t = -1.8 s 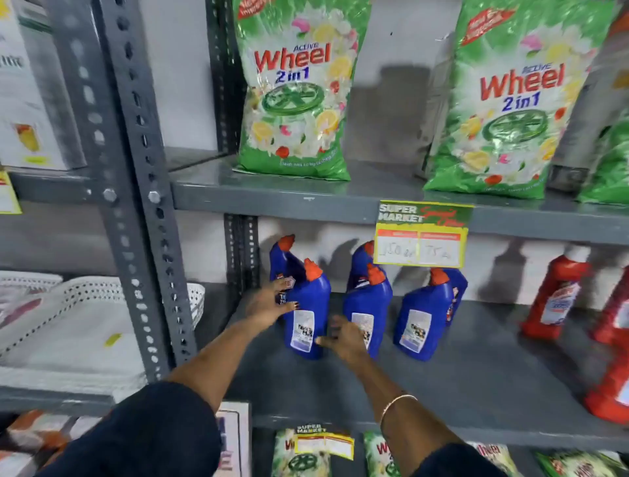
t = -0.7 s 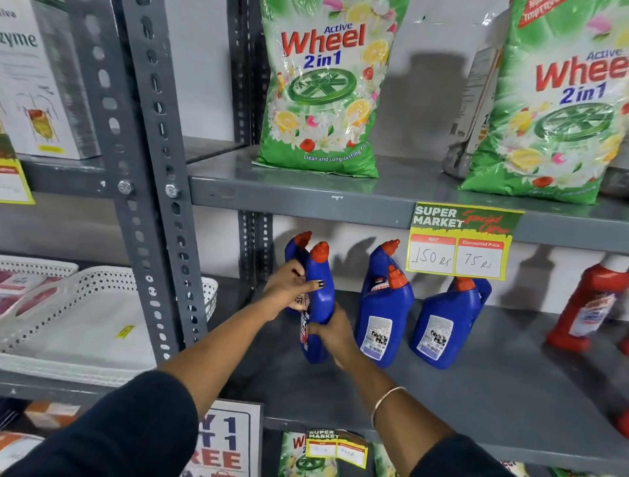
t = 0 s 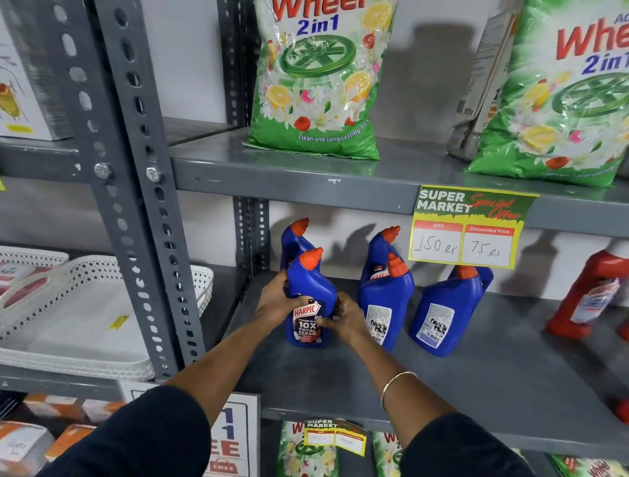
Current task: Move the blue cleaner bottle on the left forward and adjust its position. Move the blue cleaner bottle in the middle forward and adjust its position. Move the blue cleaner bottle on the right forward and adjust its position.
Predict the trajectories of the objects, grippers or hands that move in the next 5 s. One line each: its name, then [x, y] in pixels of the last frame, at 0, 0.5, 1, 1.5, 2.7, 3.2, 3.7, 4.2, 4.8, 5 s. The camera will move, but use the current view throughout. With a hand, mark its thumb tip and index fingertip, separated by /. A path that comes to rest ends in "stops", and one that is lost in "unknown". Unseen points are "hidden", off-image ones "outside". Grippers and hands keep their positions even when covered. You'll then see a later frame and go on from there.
blue Harpic cleaner bottle: [384, 304] [384, 304] [384, 308] [398, 307] [381, 311] stops
blue Harpic cleaner bottle: [446, 313] [446, 313] [446, 313] [446, 313] [446, 310] [451, 300] [467, 314] [451, 317] [464, 333] [472, 343]
left hand: [312, 305]/[301, 277] [369, 300]/[367, 270] [393, 301]/[380, 284] [405, 291]/[396, 271] [444, 308]/[437, 277] [467, 298]/[454, 284] [473, 305]/[461, 286] [455, 312]/[446, 293] [460, 343]/[451, 327] [469, 354]/[460, 334]
right hand: [314, 327]/[325, 304] [385, 330]/[403, 321] [388, 328]/[393, 315] [383, 335]/[388, 305] [445, 336]/[453, 314] [454, 323]/[457, 305] [462, 345]/[459, 315] [460, 344]/[457, 314] [473, 360]/[469, 333] [480, 370]/[476, 342]

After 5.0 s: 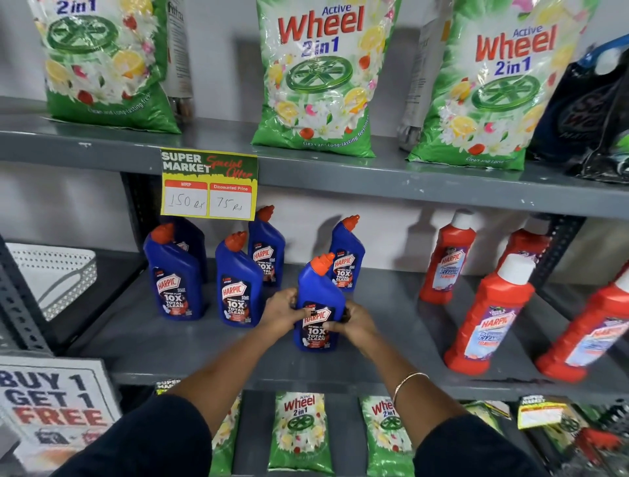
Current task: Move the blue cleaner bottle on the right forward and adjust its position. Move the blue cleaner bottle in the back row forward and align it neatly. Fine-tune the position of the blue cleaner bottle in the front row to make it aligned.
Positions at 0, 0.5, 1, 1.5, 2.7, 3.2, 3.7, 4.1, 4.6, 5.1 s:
blue Harpic cleaner bottle: [175, 275] [175, 275] [175, 275] [175, 275] [159, 300] [139, 302] stops
blue Harpic cleaner bottle: [239, 282] [239, 282] [240, 289] [238, 304] [229, 304] [229, 304] [229, 304] [242, 307] stops
blue Harpic cleaner bottle: [318, 305] [321, 305] [321, 305] [321, 305] [321, 305] [321, 305] [321, 305] [321, 305] [321, 305] [334, 308]
left hand: [310, 313]/[308, 298] [236, 293]/[221, 279] [231, 293]/[227, 285] [223, 311]/[211, 294] [141, 288]/[143, 279] [121, 292]/[123, 276] [209, 307]/[210, 280] [224, 305]/[225, 297] [266, 314]/[256, 279] [326, 309]/[324, 290]
right hand: [320, 328]/[328, 305] [268, 340]/[273, 337] [246, 310]/[255, 297] [240, 332]/[259, 337] [156, 316]/[185, 299] [136, 321]/[167, 300] [242, 327]/[260, 313] [254, 324]/[267, 311] [318, 322]/[323, 315] [339, 328]/[351, 304]

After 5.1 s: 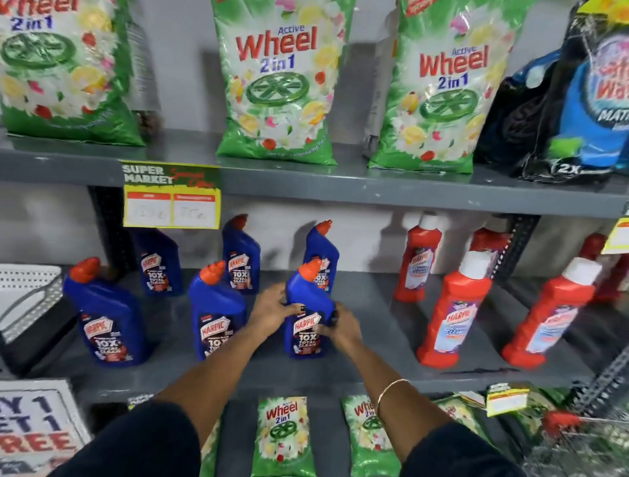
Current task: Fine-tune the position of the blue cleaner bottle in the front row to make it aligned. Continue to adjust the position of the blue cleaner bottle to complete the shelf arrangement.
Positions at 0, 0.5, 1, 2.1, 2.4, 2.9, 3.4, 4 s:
blue Harpic cleaner bottle: [216, 314] [216, 314] [223, 318] [225, 320] [226, 322] [226, 322] [223, 323] [220, 321]
blue Harpic cleaner bottle: [309, 312] [324, 315] [323, 315] [324, 321] [324, 321] [324, 321] [318, 319] [318, 319]
left hand: [300, 313]/[298, 294] [292, 311]/[273, 272] [221, 319]/[217, 297] [227, 319]/[224, 296] [227, 321]/[224, 298] [227, 325]/[222, 298] [121, 327]/[67, 297] [92, 336]/[88, 317]
right hand: [314, 331]/[326, 307] [326, 335]/[331, 310] [321, 333]/[326, 309] [322, 339]/[326, 315] [323, 339]/[326, 315] [323, 341]/[331, 318] [283, 338]/[300, 339] [220, 339]/[232, 320]

